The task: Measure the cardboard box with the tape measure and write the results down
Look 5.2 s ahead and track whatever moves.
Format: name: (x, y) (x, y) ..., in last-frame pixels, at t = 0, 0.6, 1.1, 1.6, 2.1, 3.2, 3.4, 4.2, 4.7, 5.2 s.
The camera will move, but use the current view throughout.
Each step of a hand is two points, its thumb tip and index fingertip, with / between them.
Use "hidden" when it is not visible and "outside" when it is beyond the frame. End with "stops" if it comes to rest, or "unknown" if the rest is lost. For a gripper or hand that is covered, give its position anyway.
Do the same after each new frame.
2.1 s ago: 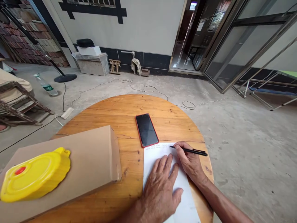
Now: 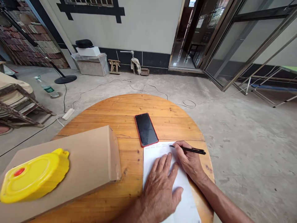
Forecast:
black pen: (188, 149) (188, 150) (191, 149) (190, 149) (189, 149) (192, 148) (191, 148) (196, 148) (193, 148) (192, 149)
right hand: (176, 145)/(173, 147) (176, 145)/(173, 147) (178, 145)/(175, 147) (177, 144)/(175, 147) (177, 144)/(174, 147) (179, 144)/(177, 146) (178, 144)/(176, 147) (182, 143)/(180, 147) (180, 143)/(178, 146) (180, 144)/(178, 147)

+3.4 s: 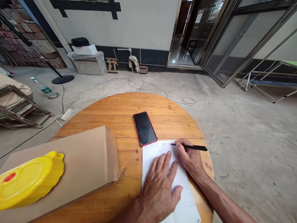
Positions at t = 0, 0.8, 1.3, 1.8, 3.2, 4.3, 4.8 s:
black pen: (190, 147) (195, 146) (192, 147) (191, 147) (193, 146) (167, 154) (167, 154)
right hand: (177, 142)/(175, 145) (181, 141)/(179, 146) (179, 142)/(177, 145) (179, 142)/(177, 145) (181, 140)/(179, 137) (176, 149)/(164, 141) (188, 176)/(182, 164)

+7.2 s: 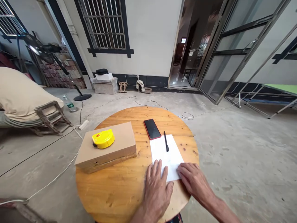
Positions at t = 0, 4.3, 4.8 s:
left hand: (171, 183)/(168, 168) outside outside

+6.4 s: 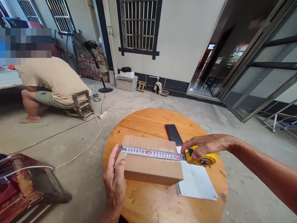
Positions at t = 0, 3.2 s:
yellow tape measure: (201, 157) (206, 196)
brown cardboard box: (149, 160) (144, 156)
left hand: (120, 158)/(118, 146) (128, 174)/(108, 159)
right hand: (193, 158)/(183, 156) (204, 178)/(191, 168)

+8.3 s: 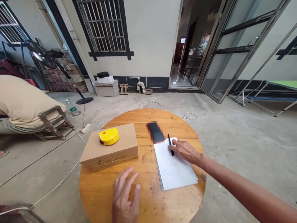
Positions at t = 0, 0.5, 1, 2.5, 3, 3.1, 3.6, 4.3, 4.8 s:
black pen: (171, 145) (187, 137) (159, 137) (196, 141) (171, 135) (173, 133) (192, 149) (165, 134) (173, 136)
left hand: (136, 184)/(137, 174) (159, 169)/(165, 164) (164, 163)/(165, 158) (162, 162)/(164, 156) (163, 163)/(163, 155) (163, 163)/(163, 155) (161, 162)/(161, 154) stops
right hand: (180, 148)/(173, 150) (187, 140)/(182, 139) (160, 139)/(159, 138) (189, 137)/(188, 139) (165, 134)/(164, 138) (166, 132)/(165, 135) (182, 146)/(181, 148) (160, 133)/(159, 138) (166, 136)/(164, 138)

